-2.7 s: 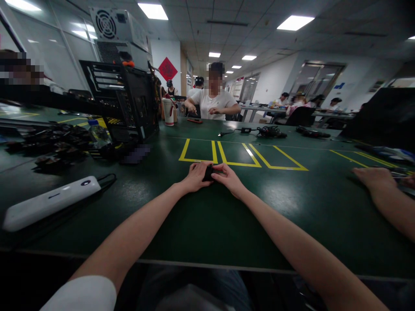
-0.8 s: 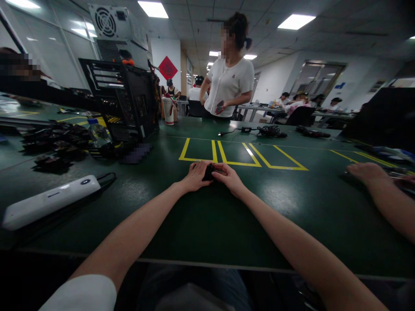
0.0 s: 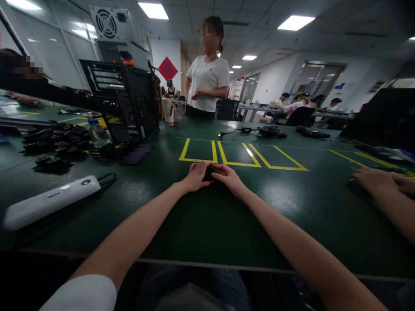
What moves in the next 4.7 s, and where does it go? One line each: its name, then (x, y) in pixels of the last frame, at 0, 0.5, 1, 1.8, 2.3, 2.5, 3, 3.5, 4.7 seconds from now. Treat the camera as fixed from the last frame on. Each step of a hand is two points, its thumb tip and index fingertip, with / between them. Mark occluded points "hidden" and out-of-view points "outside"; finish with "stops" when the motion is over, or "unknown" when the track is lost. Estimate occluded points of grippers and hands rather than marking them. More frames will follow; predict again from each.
left hand: (211, 182)/(214, 166) (211, 182)/(214, 165) (211, 182)/(214, 165) (211, 182)/(214, 165) (212, 182)/(214, 165) (211, 182)/(214, 165) (211, 181)/(214, 165) (211, 181)/(214, 165) (218, 174)/(212, 160)
right hand: (214, 176)/(214, 167) (214, 174)/(213, 167) (214, 175)/(213, 167) (214, 178)/(216, 169) (213, 175)/(214, 168) (214, 175)/(214, 168) (214, 176)/(215, 168) (214, 176)/(214, 168) (221, 177)/(223, 168)

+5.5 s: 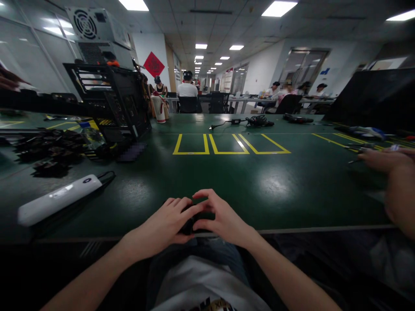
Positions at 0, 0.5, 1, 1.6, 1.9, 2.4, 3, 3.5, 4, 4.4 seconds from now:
black computer mouse: (190, 223) (100, 209) (92, 206) (87, 208) (115, 199) (200, 159) stops
left hand: (192, 234)/(206, 207) (113, 210)/(114, 197) (103, 204)/(100, 194) (97, 208)/(103, 195) (123, 203)/(125, 188) (203, 166)/(201, 153) (206, 170)/(207, 153) stops

